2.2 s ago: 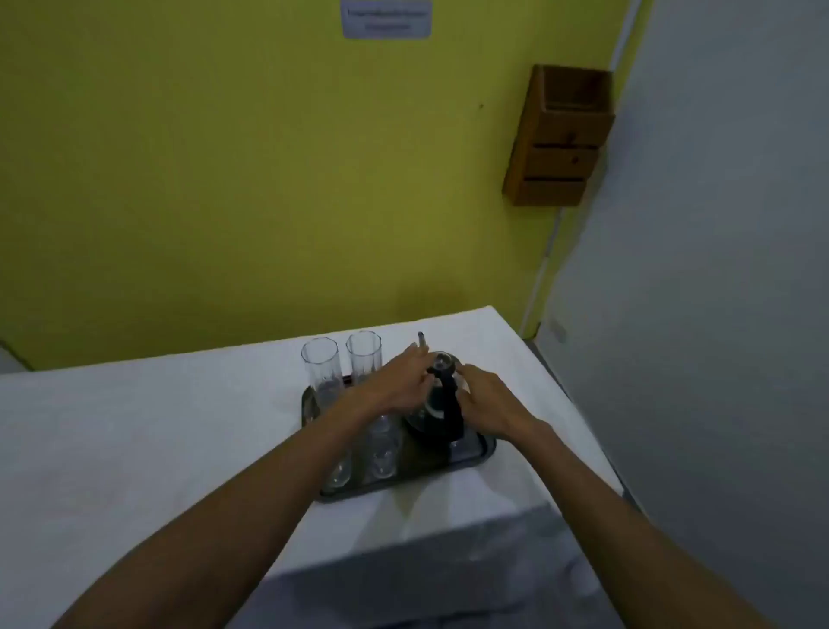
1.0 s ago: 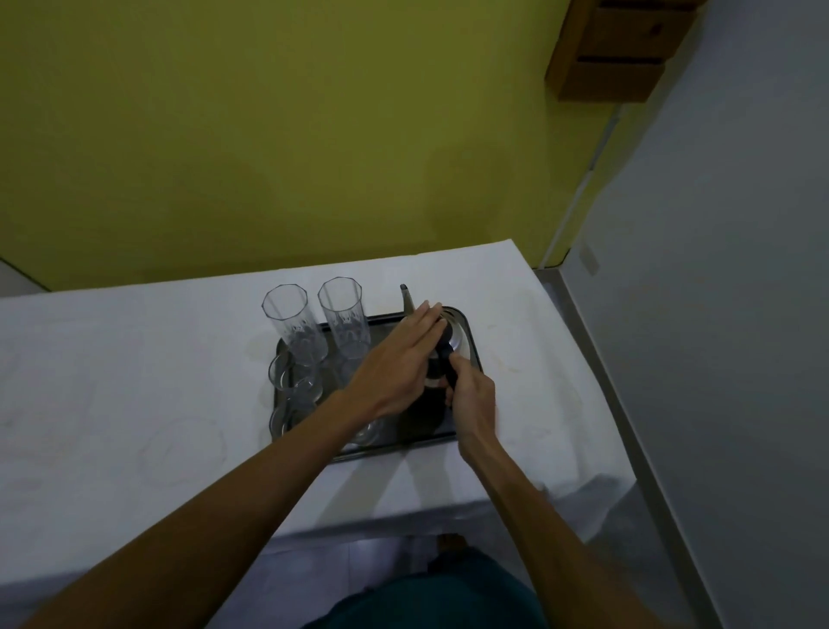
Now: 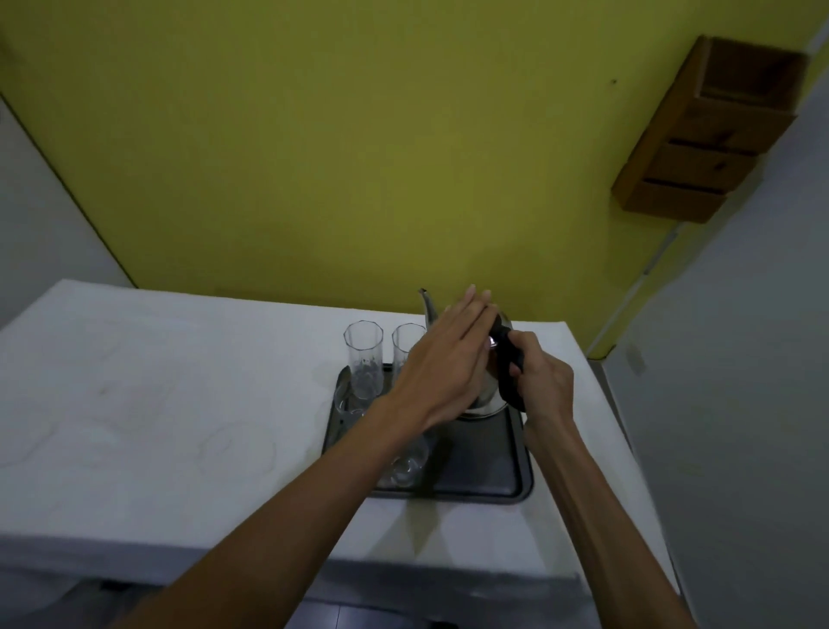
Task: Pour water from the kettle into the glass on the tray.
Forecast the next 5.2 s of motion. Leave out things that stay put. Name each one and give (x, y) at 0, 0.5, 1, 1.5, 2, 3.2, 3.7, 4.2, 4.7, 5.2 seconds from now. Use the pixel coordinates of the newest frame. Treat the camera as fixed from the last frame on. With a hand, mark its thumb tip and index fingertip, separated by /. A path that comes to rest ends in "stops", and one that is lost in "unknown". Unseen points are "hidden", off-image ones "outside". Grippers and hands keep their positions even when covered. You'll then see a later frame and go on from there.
steel kettle with black handle: (475, 368) (437, 379) (439, 383) (437, 387) stops
left hand: (484, 336)/(488, 300) (436, 336)/(438, 301) (432, 340)/(435, 307) stops
right hand: (512, 334)/(501, 358) (462, 330)/(459, 363) (458, 331)/(457, 364) stops

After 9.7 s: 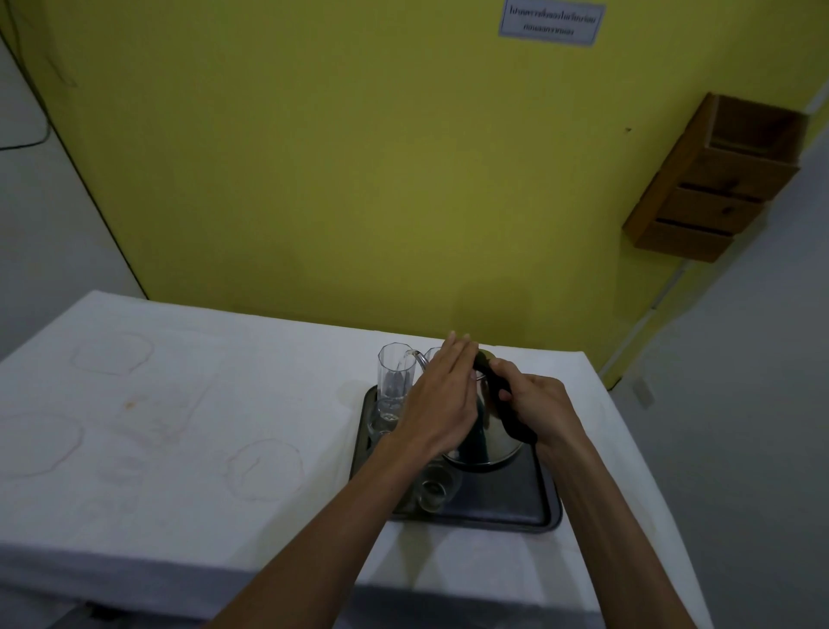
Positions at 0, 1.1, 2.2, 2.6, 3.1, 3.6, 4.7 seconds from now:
steel kettle with black handle: (479, 412) (482, 416) (498, 437) (498, 445) (503, 449) stops
left hand: (472, 366)/(473, 331) (475, 368)/(474, 334) (497, 392)/(489, 352) (490, 401)/(478, 366) (493, 407)/(483, 368) (489, 405)/(481, 367) (490, 410)/(481, 374)
right hand: (492, 358)/(495, 394) (492, 360)/(499, 395) (517, 379)/(512, 400) (509, 387)/(508, 412) (513, 391)/(526, 420) (509, 389)/(526, 423) (511, 390)/(521, 424)

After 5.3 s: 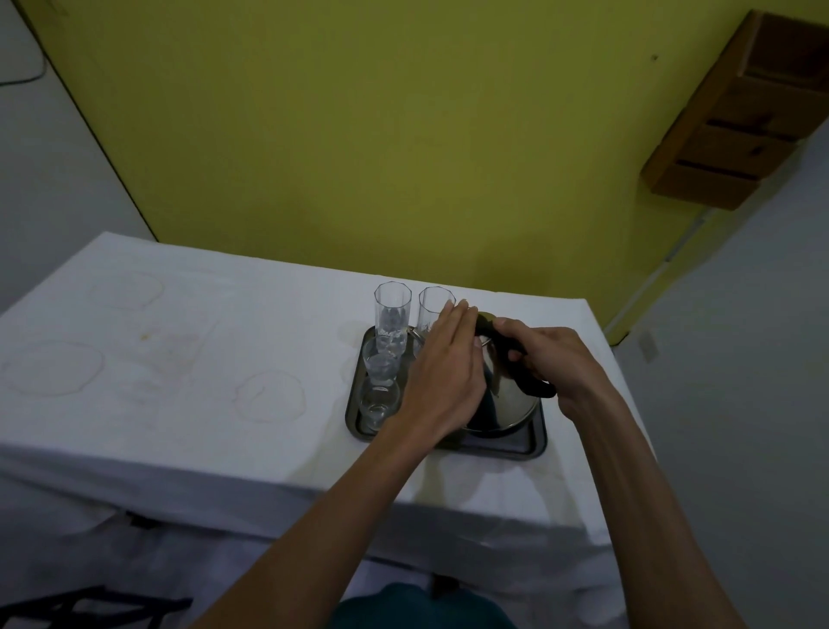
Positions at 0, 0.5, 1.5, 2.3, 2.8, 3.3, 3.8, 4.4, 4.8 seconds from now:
steel kettle with black handle: (488, 377) (488, 377) (487, 372) (485, 371) (482, 370) (483, 368) (475, 382) (443, 471) (438, 481)
left hand: (474, 336)/(469, 303) (474, 335)/(469, 300) (474, 329)/(468, 296) (471, 330)/(467, 297) (469, 330)/(466, 298) (470, 328)/(466, 295) (488, 335)/(482, 296) (456, 416)/(458, 376) (445, 423)/(445, 385)
right hand: (496, 318)/(509, 352) (496, 317)/(505, 347) (494, 313)/(507, 345) (491, 313)/(502, 345) (491, 313)/(500, 344) (493, 310)/(504, 344) (513, 329)/(502, 343) (482, 412)/(471, 434) (463, 422)/(457, 458)

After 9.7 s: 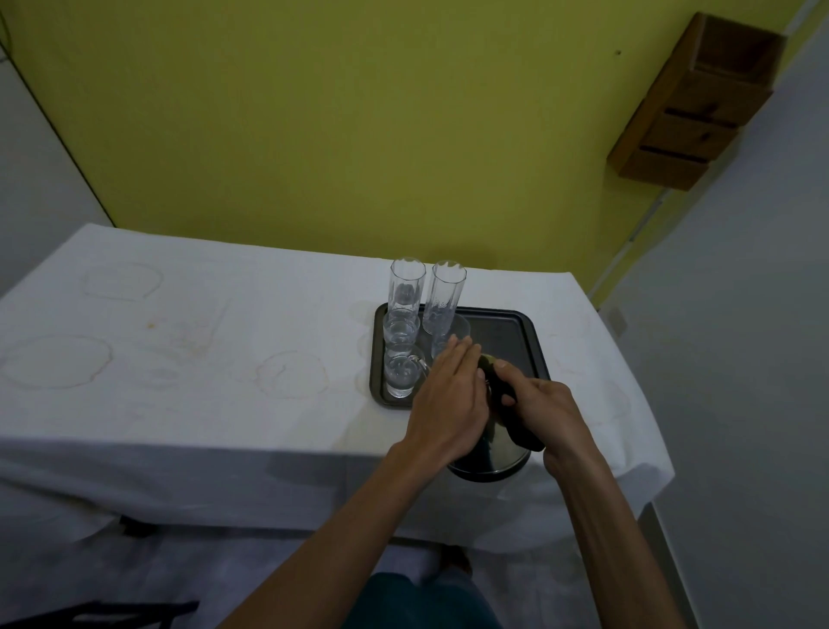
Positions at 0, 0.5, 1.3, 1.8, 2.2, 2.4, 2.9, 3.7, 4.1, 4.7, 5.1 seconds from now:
steel kettle with black handle: (482, 420) (482, 421) (495, 407) (556, 383) (569, 381) (574, 376) (576, 371) (577, 365) stops
left hand: (478, 367)/(474, 338) (481, 367)/(477, 338) (513, 357)/(505, 324) (565, 342)/(550, 310) (563, 343)/(542, 314) (561, 338)/(537, 311) (560, 336)/(533, 310) (557, 331)/(531, 306) (554, 331)/(528, 307) stops
right hand: (495, 359)/(498, 396) (497, 360)/(496, 399) (531, 358)/(522, 383) (583, 336)/(581, 364) (577, 330)/(587, 357) (575, 322)/(590, 351) (570, 320)/(582, 345) (565, 312)/(581, 339) (563, 311)/(576, 339) (558, 312)/(576, 339) (557, 306)/(575, 337)

